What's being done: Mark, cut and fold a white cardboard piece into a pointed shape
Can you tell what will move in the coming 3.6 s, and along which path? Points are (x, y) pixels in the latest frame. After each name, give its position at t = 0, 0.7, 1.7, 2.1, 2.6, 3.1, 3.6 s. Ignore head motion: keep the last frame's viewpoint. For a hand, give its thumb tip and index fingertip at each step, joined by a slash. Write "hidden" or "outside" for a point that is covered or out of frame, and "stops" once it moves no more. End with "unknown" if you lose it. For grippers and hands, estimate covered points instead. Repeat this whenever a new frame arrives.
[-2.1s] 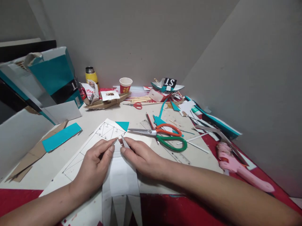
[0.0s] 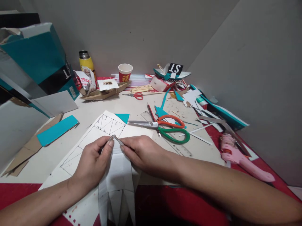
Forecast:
white cardboard cutout with pointed ends: (117, 176) (116, 181) (114, 184) (115, 186) (116, 185) (115, 173) (113, 168)
left hand: (115, 142)/(120, 142) (115, 141)/(122, 139) (118, 141)/(126, 139) (118, 142)/(126, 140) (119, 140)/(126, 138) (104, 127)/(113, 129) (102, 127)/(107, 130)
right hand: (122, 148)/(119, 154) (123, 149)/(132, 157) (120, 149)/(122, 161) (120, 150)/(122, 163) (121, 149)/(123, 160) (117, 150)/(114, 153) (117, 154)/(120, 160)

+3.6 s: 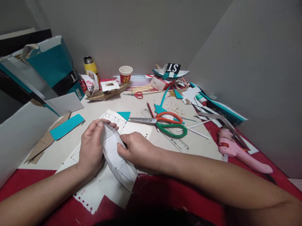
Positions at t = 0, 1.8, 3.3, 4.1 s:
white cardboard cutout with pointed ends: (115, 156) (130, 156) (133, 152) (131, 154)
left hand: (104, 121)/(109, 123) (126, 141)/(125, 147) (128, 137)/(125, 146) (125, 140)/(124, 149)
right hand: (119, 146)/(121, 151) (136, 144)/(136, 146) (137, 139)/(138, 142) (137, 141)/(137, 144)

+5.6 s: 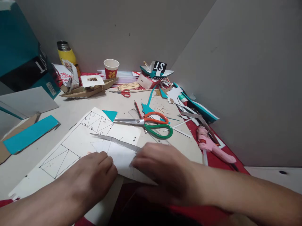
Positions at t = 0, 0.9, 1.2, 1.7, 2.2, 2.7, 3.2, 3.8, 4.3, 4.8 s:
white cardboard cutout with pointed ends: (123, 157) (120, 154) (122, 156) (120, 154) (119, 145) (98, 151) (79, 156) (86, 154) stops
left hand: (107, 165)/(106, 178) (101, 156)/(112, 144) (101, 161)/(110, 152) (100, 160)/(112, 149) (103, 130)/(104, 119) (90, 121)/(93, 114) (81, 115)/(89, 108) (91, 117)/(97, 111) stops
right hand: (137, 188)/(132, 168) (140, 165)/(135, 166) (139, 167)/(133, 144) (137, 166)/(132, 149) (132, 159)/(132, 148) (103, 180)/(111, 165) (100, 183)/(86, 180) (92, 185)/(96, 179) (88, 191)/(90, 182) (91, 192)/(82, 187)

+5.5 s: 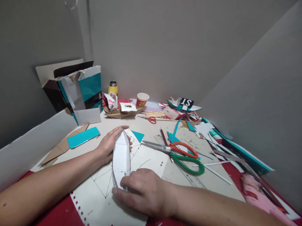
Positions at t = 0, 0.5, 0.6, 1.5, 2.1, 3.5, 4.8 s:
white cardboard cutout with pointed ends: (121, 160) (121, 158) (121, 159) (124, 169) (126, 168) (129, 171) (130, 174)
left hand: (123, 129)/(128, 126) (126, 130)/(128, 130) (126, 129)/(128, 130) (131, 133)/(134, 135) (132, 133)/(137, 133) (130, 131)/(138, 137) (135, 135)/(145, 140)
right hand: (123, 198)/(115, 191) (121, 200)/(115, 192) (121, 201)/(116, 194) (131, 155)/(132, 152) (136, 153)/(133, 154) (134, 148)/(133, 153) (135, 149)/(141, 159)

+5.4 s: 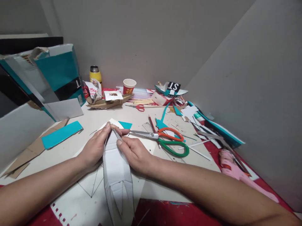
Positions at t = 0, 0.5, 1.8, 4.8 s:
white cardboard cutout with pointed ends: (117, 169) (119, 157) (116, 163) (102, 140)
left hand: (111, 123)/(122, 133) (117, 129)/(114, 133) (118, 130)/(124, 134) (102, 122)/(100, 115)
right hand: (118, 141)/(122, 152) (124, 133)/(123, 142) (121, 135)/(119, 146) unknown

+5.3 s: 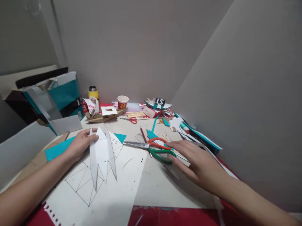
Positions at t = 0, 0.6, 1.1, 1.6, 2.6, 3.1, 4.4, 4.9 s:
white cardboard cutout with pointed ends: (102, 151) (102, 153) (102, 154) (102, 155) (101, 156) (101, 157) (100, 155) (99, 160)
large scissors with orange and green handles: (149, 147) (149, 147) (138, 144) (130, 143) stops
red pencil: (143, 135) (143, 135) (143, 135) (143, 135) (151, 137) (154, 138) (150, 143) (150, 143)
clear plastic ruler: (163, 164) (163, 164) (163, 164) (163, 164) (163, 164) (163, 164) (161, 150) hidden
left hand: (102, 137)/(101, 132) (103, 136)/(102, 132) (103, 137)/(104, 133) (103, 138)/(103, 133) (103, 139)/(104, 135) (102, 141)/(105, 135) (98, 147)/(106, 134) (97, 150)/(106, 136)
right hand: (175, 161)/(168, 150) (161, 154)/(153, 146) (142, 149)/(144, 151) (151, 137)/(150, 137) unknown

